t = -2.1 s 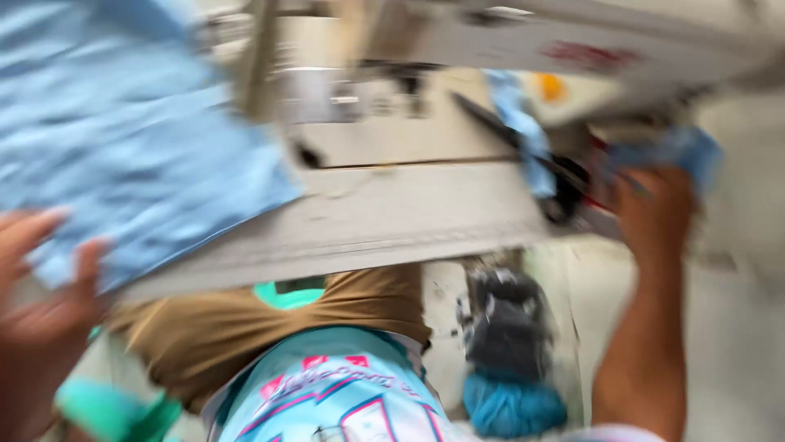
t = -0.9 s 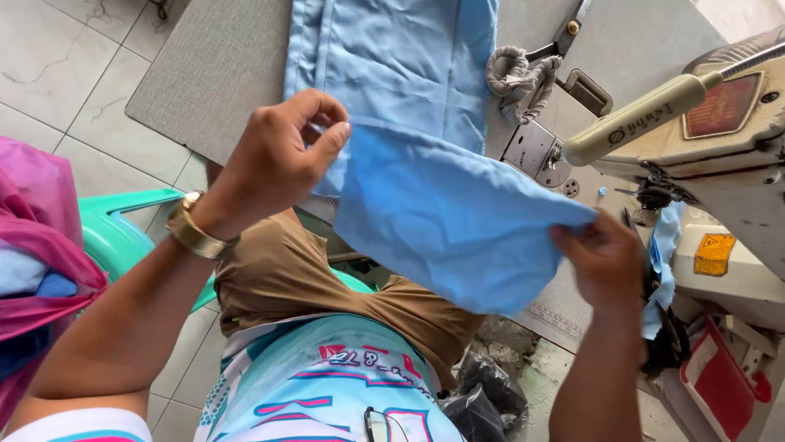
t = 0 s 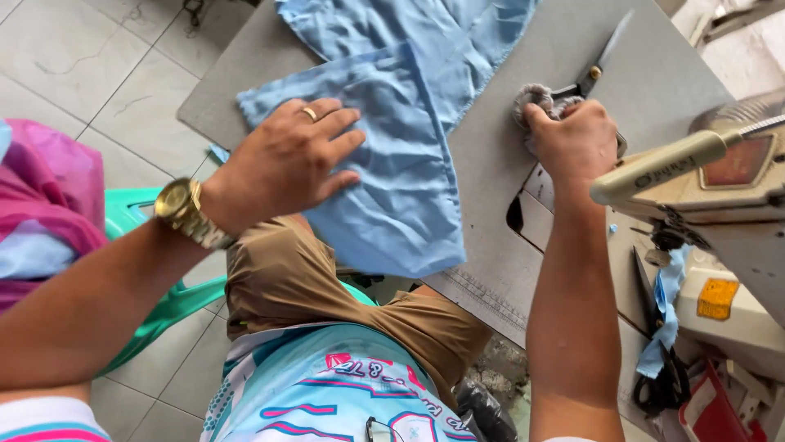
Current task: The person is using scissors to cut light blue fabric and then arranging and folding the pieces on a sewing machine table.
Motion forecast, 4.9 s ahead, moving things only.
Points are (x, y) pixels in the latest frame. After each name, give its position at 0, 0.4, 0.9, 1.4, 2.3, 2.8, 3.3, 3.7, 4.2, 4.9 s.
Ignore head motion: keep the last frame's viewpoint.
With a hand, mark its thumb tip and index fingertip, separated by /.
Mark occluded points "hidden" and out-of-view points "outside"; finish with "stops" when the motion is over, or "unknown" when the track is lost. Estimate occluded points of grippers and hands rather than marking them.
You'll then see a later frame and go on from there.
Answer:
small light blue fabric piece: (374, 166) (369, 163) (369, 163) (344, 163) (339, 156) (368, 175) (368, 175) (372, 183) (422, 260) (488, 240)
large scissors with cloth-wrapped handles: (589, 80) (518, 62) (347, 79) (358, 82) (401, 120) (361, 150) (606, 311) (635, 313) stops
left hand: (356, 181)/(362, 137) (343, 129)/(344, 83) (210, 179)/(211, 168) (288, 208)/(287, 217) (443, 237)/(431, 195) (250, 178)/(245, 163) (296, 93)/(297, 78) (288, 138)/(298, 124) (362, 168)/(352, 172) (455, 174)/(481, 135)
right hand: (527, 108)/(550, 136) (522, 151)/(514, 137) (428, 118)/(407, 78) (418, 154)/(414, 111) (450, 201)/(454, 163) (411, 213)/(413, 178) (604, 378)/(627, 361) (630, 333)/(625, 323) (537, 331)/(549, 318) (568, 291)/(574, 277)

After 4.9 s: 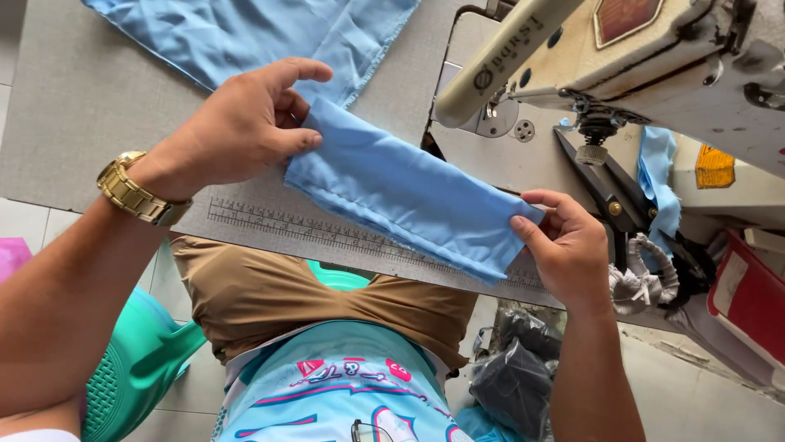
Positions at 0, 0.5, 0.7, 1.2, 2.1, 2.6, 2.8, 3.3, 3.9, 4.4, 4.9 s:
small light blue fabric piece: (411, 193) (409, 186) (429, 190) (418, 196) (423, 204) (427, 202) (419, 202) (358, 241) (368, 209) (387, 212) (407, 210)
left hand: (315, 141)/(332, 78) (315, 132)/(321, 87) (365, 180)/(370, 163) (380, 260)/(392, 190) (413, 209)/(396, 143) (390, 194)/(367, 179) (326, 257)/(305, 267) (272, 279)/(279, 281) (359, 183)/(357, 135) (476, 172)/(470, 171) (491, 160)/(489, 144)
right hand: (515, 221)/(520, 202) (524, 247)/(532, 235) (507, 248)/(516, 235) (490, 257)/(512, 204) (468, 328)/(469, 319) (458, 222)/(469, 201) (479, 191)/(474, 183) (456, 173)/(446, 155) (459, 205)/(462, 172) (477, 220)/(491, 181) (497, 221)/(505, 206)

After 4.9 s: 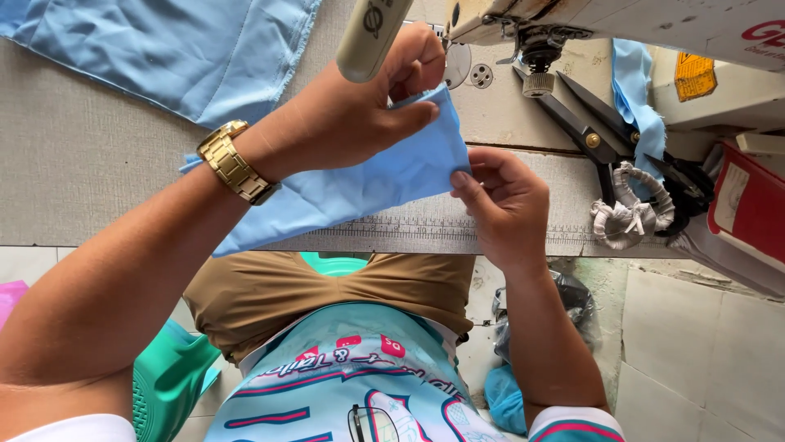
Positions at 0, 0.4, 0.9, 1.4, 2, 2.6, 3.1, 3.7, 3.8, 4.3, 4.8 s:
small light blue fabric piece: (343, 182) (351, 187) (332, 187) (149, 107) (333, 175) (293, 193) (242, 199) (257, 196) (260, 195) (309, 161) (333, 170)
large scissors with cloth-wrapped handles: (594, 142) (594, 142) (594, 142) (594, 142) (594, 142) (565, 173) (291, 179) (299, 176) (304, 175) (583, 156) (591, 146)
left hand: (422, 111)/(411, 93) (411, 118)/(440, 102) (361, 129)/(366, 131) (341, 149)/(346, 158) (340, 191)/(340, 159) (172, 183)/(159, 180) (141, 198)/(107, 134) (140, 186)/(109, 130) (140, 186)/(114, 133) (221, 159)/(202, 137) (450, 186)/(452, 186)
right hand: (454, 177)/(461, 159) (467, 181)/(475, 170) (436, 172)/(445, 152) (416, 178)/(394, 164) (459, 89)/(470, 65) (564, 188)/(571, 163) (297, 186)/(279, 154) (383, 185)/(356, 156) (384, 199)/(362, 152) (621, 231)/(631, 198) (458, 208)/(472, 133)

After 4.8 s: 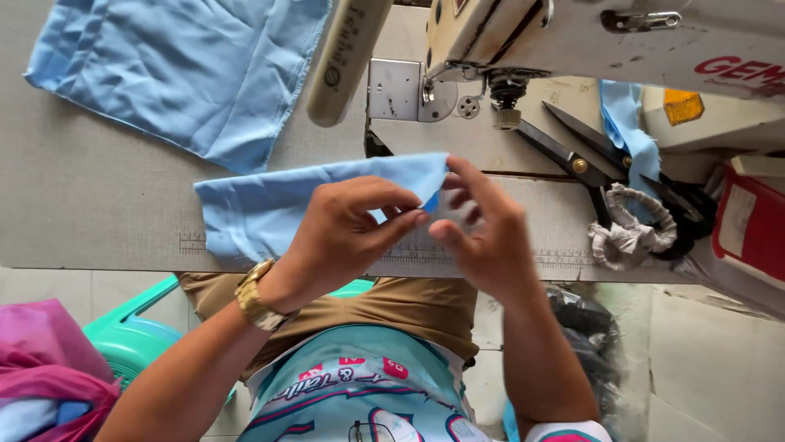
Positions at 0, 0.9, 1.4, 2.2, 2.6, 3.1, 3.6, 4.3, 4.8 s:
small light blue fabric piece: (313, 199) (315, 212) (284, 213) (320, 209) (316, 207) (325, 219) (336, 219) (355, 226) (297, 227)
left hand: (422, 213)/(423, 213) (356, 106)/(342, 112) (353, 110)/(351, 112) (322, 110)/(345, 93) (333, 113)/(349, 94) (329, 110)/(317, 135) (352, 120)/(339, 125) (346, 132)/(333, 160) (416, 214)/(381, 159)
right hand: (429, 233)/(449, 162) (431, 107)/(441, 100) (382, 137)/(404, 134) (423, 189)/(433, 157) (440, 201)/(437, 183) (456, 202)/(429, 188) (428, 191)/(432, 179) (457, 209)/(437, 201) (412, 283)/(411, 256)

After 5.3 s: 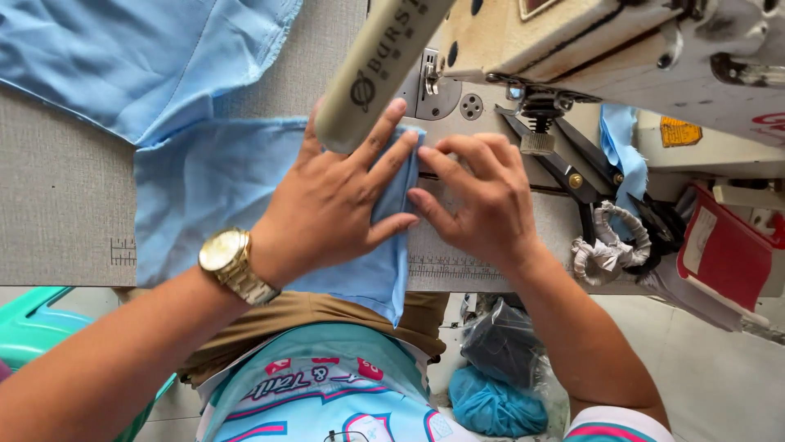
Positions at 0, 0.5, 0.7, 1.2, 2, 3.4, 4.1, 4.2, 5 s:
small light blue fabric piece: (264, 196) (285, 171) (276, 171) (278, 161) (261, 148) (276, 149) (279, 155) (277, 148) (300, 82)
left hand: (418, 222)/(416, 131) (433, 172)/(410, 86) (431, 171)/(427, 63) (426, 179)/(402, 107) (409, 175)/(413, 77) (380, 200)/(395, 168) (390, 207)/(412, 178) (391, 223)/(412, 194) (386, 170)/(419, 157)
right hand: (410, 188)/(424, 153) (425, 138)/(435, 97) (421, 134)/(433, 99) (435, 140)/(437, 118) (422, 128)/(426, 107) (397, 231)/(416, 205) (418, 237)/(416, 219) (420, 236)/(414, 220) (418, 198)/(419, 171)

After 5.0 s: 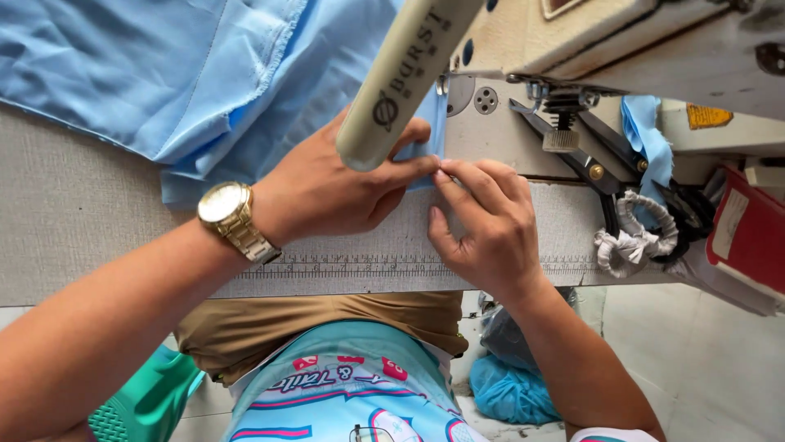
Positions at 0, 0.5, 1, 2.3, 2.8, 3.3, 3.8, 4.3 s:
small light blue fabric piece: (313, 92) (307, 25) (305, 4) (172, 258) (108, 284) (306, 295) (256, 269) (274, 270)
large scissors with cloth-wrapped handles: (596, 173) (596, 173) (596, 173) (412, 273) (568, 200) (538, 277) stops
left hand: (403, 175)/(437, 160) (411, 123)/(407, 94) (426, 83)/(426, 58) (285, 226)/(233, 170) (167, 240)/(191, 242) (272, 284)/(273, 271) (100, 202)/(128, 184) (77, 98)/(105, 82)
right hand: (437, 201)/(436, 174) (428, 147)/(431, 120) (761, 167)/(771, 155) (471, 355)/(446, 343) (594, 293)/(586, 261) (357, 218)/(363, 207) (407, 232)/(408, 220) (343, 262)/(378, 276)

